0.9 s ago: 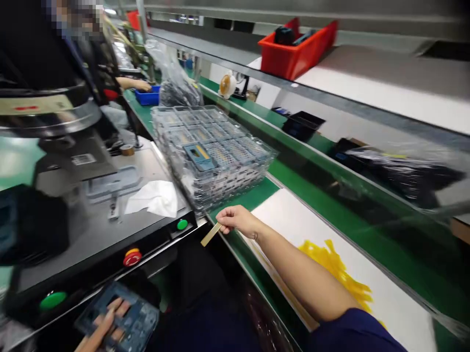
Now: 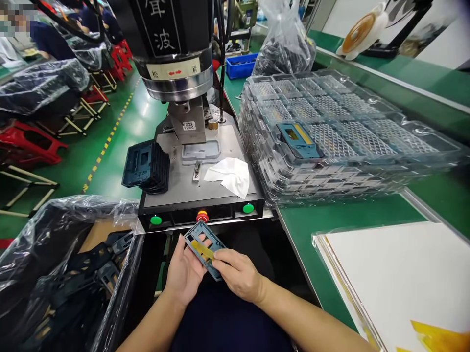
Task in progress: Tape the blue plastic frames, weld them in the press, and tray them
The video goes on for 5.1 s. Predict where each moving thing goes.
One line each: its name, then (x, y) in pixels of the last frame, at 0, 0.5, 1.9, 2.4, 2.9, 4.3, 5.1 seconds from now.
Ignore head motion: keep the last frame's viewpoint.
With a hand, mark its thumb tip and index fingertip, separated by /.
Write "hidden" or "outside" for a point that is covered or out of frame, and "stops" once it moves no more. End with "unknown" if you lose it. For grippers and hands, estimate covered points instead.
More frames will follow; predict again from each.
blue plastic frame: (206, 249) (207, 247) (199, 153) (196, 149) (197, 149) (198, 148) (199, 151)
yellow tape strip: (203, 250) (199, 247) (198, 157) (195, 153) (195, 152) (194, 151) hidden
left hand: (187, 235)/(205, 233) (191, 239)/(207, 236) (149, 256)/(166, 249) (145, 262)/(158, 257) (151, 255)/(164, 252) (171, 241)/(169, 240) (146, 247)/(148, 251)
right hand: (221, 268)/(210, 264) (210, 277)/(203, 270) (212, 166)/(208, 148) (208, 156)/(205, 148) (198, 155)/(199, 154) (231, 235)/(232, 217) (211, 161)/(211, 153)

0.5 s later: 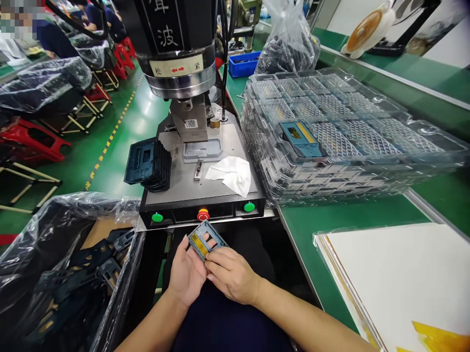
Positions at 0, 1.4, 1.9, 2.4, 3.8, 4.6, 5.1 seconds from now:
blue plastic frame: (208, 244) (200, 152) (197, 147) (198, 148) stops
yellow tape strip: (200, 244) (199, 156) (197, 151) (197, 151) (195, 149) hidden hidden
left hand: (191, 236)/(207, 234) (149, 253)/(167, 247) (145, 259)/(159, 254) (152, 252)/(165, 249) (172, 238)/(169, 237) (146, 244)/(149, 248) (148, 245)/(150, 247)
right hand: (211, 274)/(203, 268) (213, 165)/(209, 146) (209, 154)/(206, 147) (199, 154)/(200, 153) (231, 233)/(233, 215) (212, 159)/(213, 152) (207, 151)/(212, 153)

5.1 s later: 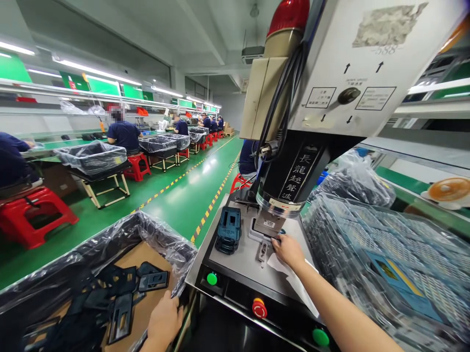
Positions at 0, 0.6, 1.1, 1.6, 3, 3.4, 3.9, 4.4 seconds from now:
blue plastic frame: (267, 233) (266, 230) (267, 230) (266, 236) outside outside outside outside
yellow tape strip: hidden (262, 232) (263, 232) (261, 239) outside outside outside (235, 346)
left hand: (180, 306)/(177, 309) (180, 311)/(179, 308) (178, 313)/(178, 305) (178, 310)/(178, 302) outside/(238, 326) (252, 351)/(239, 319) (249, 336)/(240, 330) (235, 323)/(226, 315)
right hand: (273, 238)/(275, 241) (266, 232)/(266, 235) (267, 234)/(267, 237) (266, 244)/(266, 247) outside outside outside outside

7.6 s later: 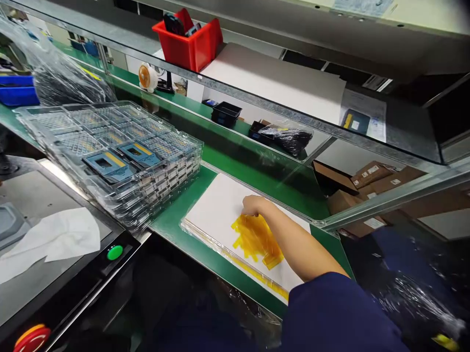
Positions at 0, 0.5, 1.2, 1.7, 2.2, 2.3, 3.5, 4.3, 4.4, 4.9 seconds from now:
yellow tape strip: hidden hidden (98, 288) outside outside outside outside outside stops

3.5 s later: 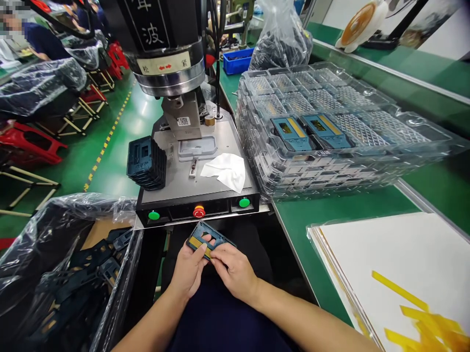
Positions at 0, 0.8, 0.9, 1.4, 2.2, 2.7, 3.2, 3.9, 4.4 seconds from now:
blue plastic frame: (211, 244) (202, 244) (202, 244) (203, 245) (205, 247) (204, 248) (210, 192) (199, 145) (197, 146)
yellow tape strip: (200, 246) (197, 248) (197, 248) (197, 250) (201, 253) (201, 252) (206, 198) (197, 149) (195, 149)
left hand: (207, 242)/(207, 236) (202, 242)/(199, 233) (202, 243)/(199, 233) (202, 244)/(198, 236) (207, 248)/(206, 241) (203, 246)/(201, 236) (181, 246)/(187, 238) (157, 257)/(161, 251) (154, 255)/(160, 250)
right hand: (216, 258)/(207, 257) (210, 265)/(205, 253) (210, 266)/(204, 252) (210, 268)/(205, 261) (216, 263)/(211, 247) (211, 272)/(209, 239) (224, 209)/(216, 180) (206, 154)/(203, 141) (198, 149)/(199, 142)

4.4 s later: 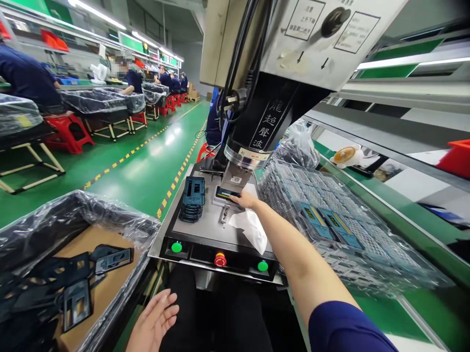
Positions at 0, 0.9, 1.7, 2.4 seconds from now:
left hand: (168, 294)/(168, 289) (175, 284)/(177, 281) (195, 276)/(190, 257) (193, 276)/(190, 259)
right hand: (231, 199)/(232, 193) (223, 201)/(224, 200) (253, 284)/(251, 268) (249, 295)/(247, 275)

